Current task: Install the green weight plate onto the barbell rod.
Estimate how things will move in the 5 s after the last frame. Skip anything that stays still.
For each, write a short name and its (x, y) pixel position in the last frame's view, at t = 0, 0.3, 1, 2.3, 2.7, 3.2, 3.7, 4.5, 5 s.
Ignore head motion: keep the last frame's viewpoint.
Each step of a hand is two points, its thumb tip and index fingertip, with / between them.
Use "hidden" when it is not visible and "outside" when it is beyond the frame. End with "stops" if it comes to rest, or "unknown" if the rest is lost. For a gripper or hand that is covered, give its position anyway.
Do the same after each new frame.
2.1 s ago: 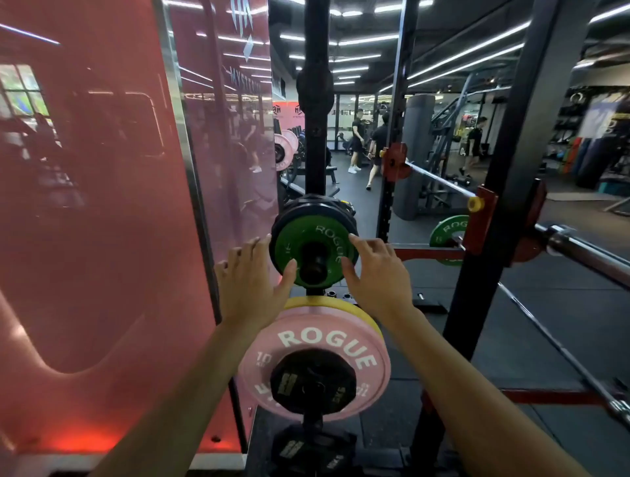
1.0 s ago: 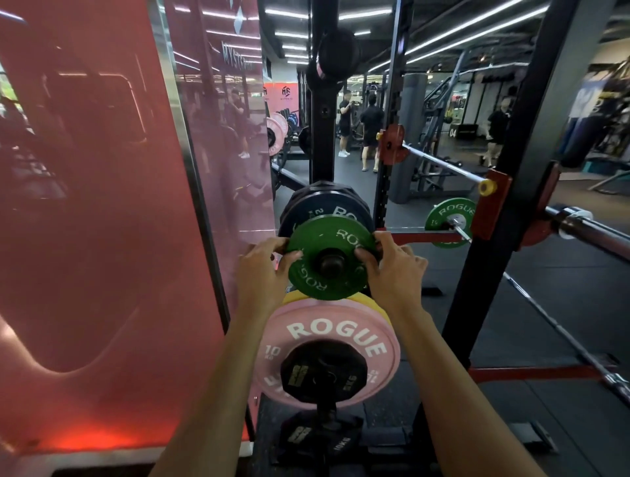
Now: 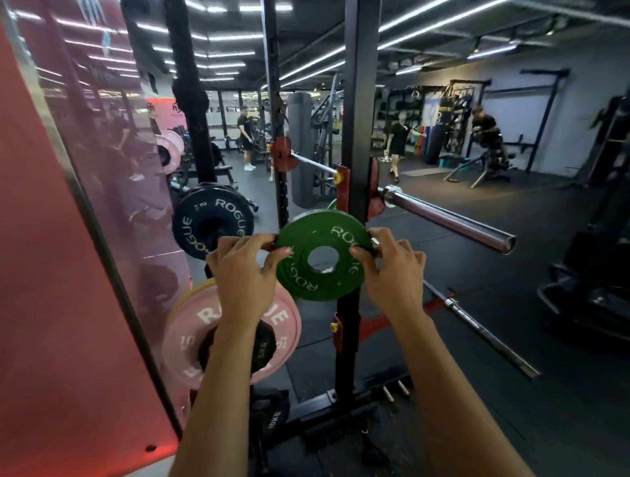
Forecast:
small green Rogue weight plate: (323, 256) (458, 265) (545, 260) (505, 244) (493, 239) (459, 225) (421, 209) (393, 197) (394, 199)
left hand: (295, 249)/(280, 240) (428, 254)/(407, 245) (519, 244)/(502, 236) (501, 237)/(485, 233) (487, 238)/(473, 233) (449, 221)/(437, 219) (412, 205)/(402, 206) (386, 193)/(376, 193) (428, 213)/(409, 209)
right hand: (363, 244)/(374, 234) (500, 255)/(509, 246) (589, 248)/(593, 242) (531, 230)/(522, 226) (516, 229)/(516, 222) (481, 215)/(482, 211) (439, 200)/(441, 196) (411, 190)/(414, 188) (469, 206)/(471, 196)

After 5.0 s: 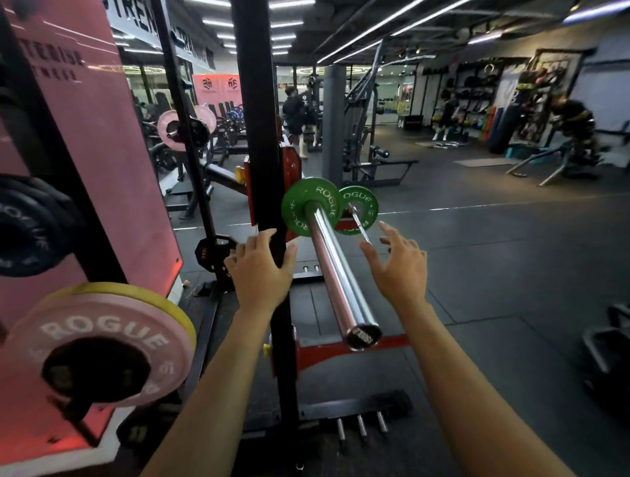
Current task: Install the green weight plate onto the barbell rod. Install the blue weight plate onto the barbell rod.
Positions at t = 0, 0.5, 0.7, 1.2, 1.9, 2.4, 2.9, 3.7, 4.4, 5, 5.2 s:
blue Rogue weight plate: (20, 230) (20, 230) (20, 230) (20, 230) (20, 230) (20, 230) (20, 232) outside outside (113, 403) (234, 456)
left hand: (291, 245)/(273, 235) (305, 321)/(275, 284) (311, 418)/(272, 361) outside outside outside outside outside outside (23, 394)/(53, 354) (150, 427)/(168, 381)
right hand: (366, 241)/(385, 223) (415, 311)/(436, 274) (441, 404)/(467, 345) outside/(120, 434) outside outside (12, 228)/(45, 211) outside/(23, 220) outside (148, 447)/(198, 423) outside

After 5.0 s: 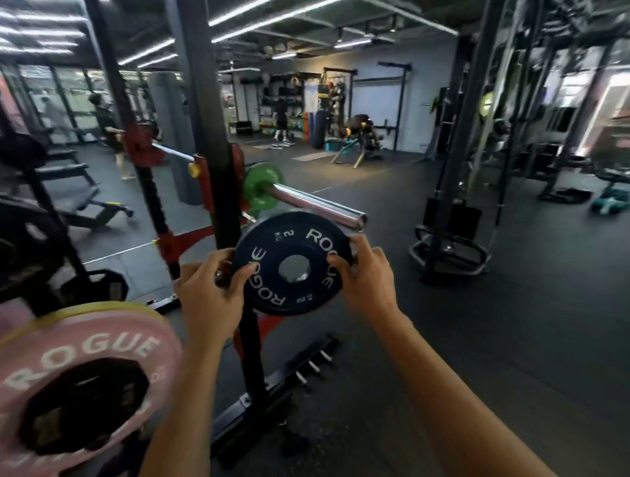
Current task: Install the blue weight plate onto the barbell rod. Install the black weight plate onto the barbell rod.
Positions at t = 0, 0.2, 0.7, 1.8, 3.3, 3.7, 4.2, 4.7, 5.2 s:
blue Rogue weight plate: (293, 264) (360, 254) (361, 222) (343, 222) (265, 186) stops
left hand: (261, 263)/(244, 255) (333, 248)/(316, 243) (345, 216)/(329, 215) (347, 217)/(316, 214) (263, 182)/(232, 184) (302, 195)/(277, 194) (366, 212)/(340, 213) (335, 252)/(295, 251) outside
right hand: (339, 252)/(350, 239) (401, 241)/(409, 229) (391, 209)/(396, 200) (367, 204)/(366, 186) (285, 177)/(293, 175) (326, 184)/(326, 178) (390, 201)/(384, 191) (358, 230)/(348, 210) (145, 392)/(138, 336)

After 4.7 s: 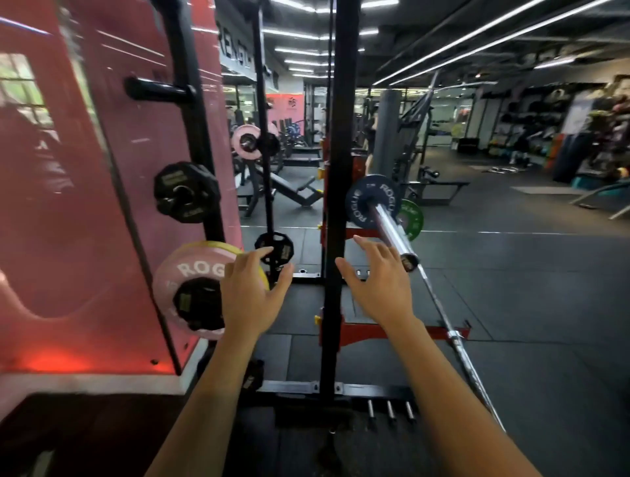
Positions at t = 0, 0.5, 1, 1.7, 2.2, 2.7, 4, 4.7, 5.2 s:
black Hammer Strength 2.5 kg plate: (184, 193) (184, 193) (184, 193) (184, 193) (185, 191) (178, 195) (292, 284) (392, 268) (408, 261)
left hand: (291, 265)/(272, 251) (62, 292)/(42, 276) (124, 243)/(108, 231) (147, 206)/(138, 198) (166, 196)/(162, 192) (158, 201)/(152, 196) (266, 266)/(263, 250) (362, 254)/(358, 241) (374, 259)/(368, 244)
right hand: (340, 259)/(358, 238) (115, 276)/(144, 252) (159, 233)/(182, 217) (190, 199)/(205, 189) (205, 185)/(213, 178) (199, 194)/(206, 185) (331, 294)/(352, 286) (436, 272)/(451, 267) (444, 261)/(455, 252)

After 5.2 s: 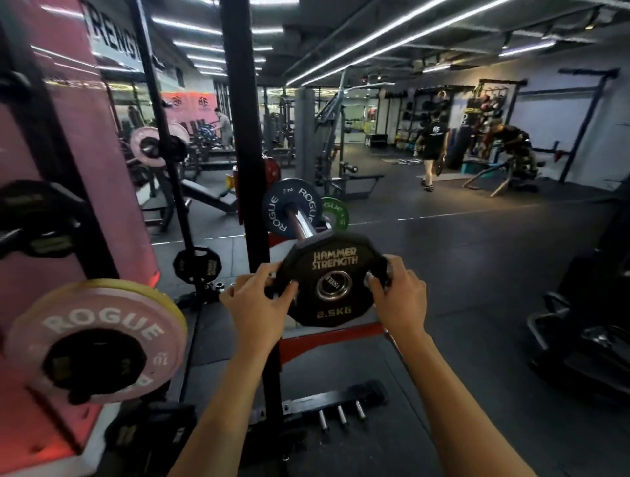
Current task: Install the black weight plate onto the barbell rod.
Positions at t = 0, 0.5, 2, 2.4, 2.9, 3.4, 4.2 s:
black Hammer Strength 2.5 kg plate: (333, 280) (323, 266) (294, 214) stops
left hand: (294, 285)/(284, 268) (294, 267)/(268, 250) (282, 203)/(254, 189) (289, 209)/(259, 198) (306, 248)/(279, 235) (289, 275)/(259, 254) outside
right hand: (371, 273)/(381, 262) (359, 259)/(373, 242) (306, 200)/(328, 194) (320, 207)/(336, 199) (344, 234)/(354, 218) (351, 249)/(363, 227) outside

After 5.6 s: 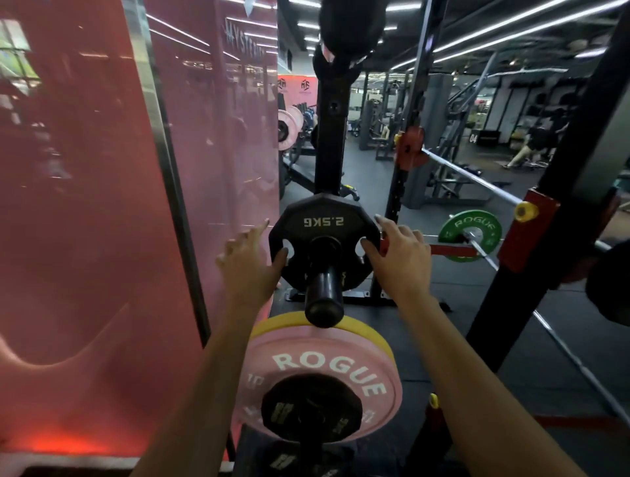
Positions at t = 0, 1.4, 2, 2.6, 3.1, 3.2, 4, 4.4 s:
black Hammer Strength 2.5 kg plate: (324, 246) outside outside outside outside outside outside outside
left hand: (285, 243)/(265, 223) outside/(320, 438) outside outside outside outside outside outside
right hand: (366, 238)/(380, 215) outside unknown

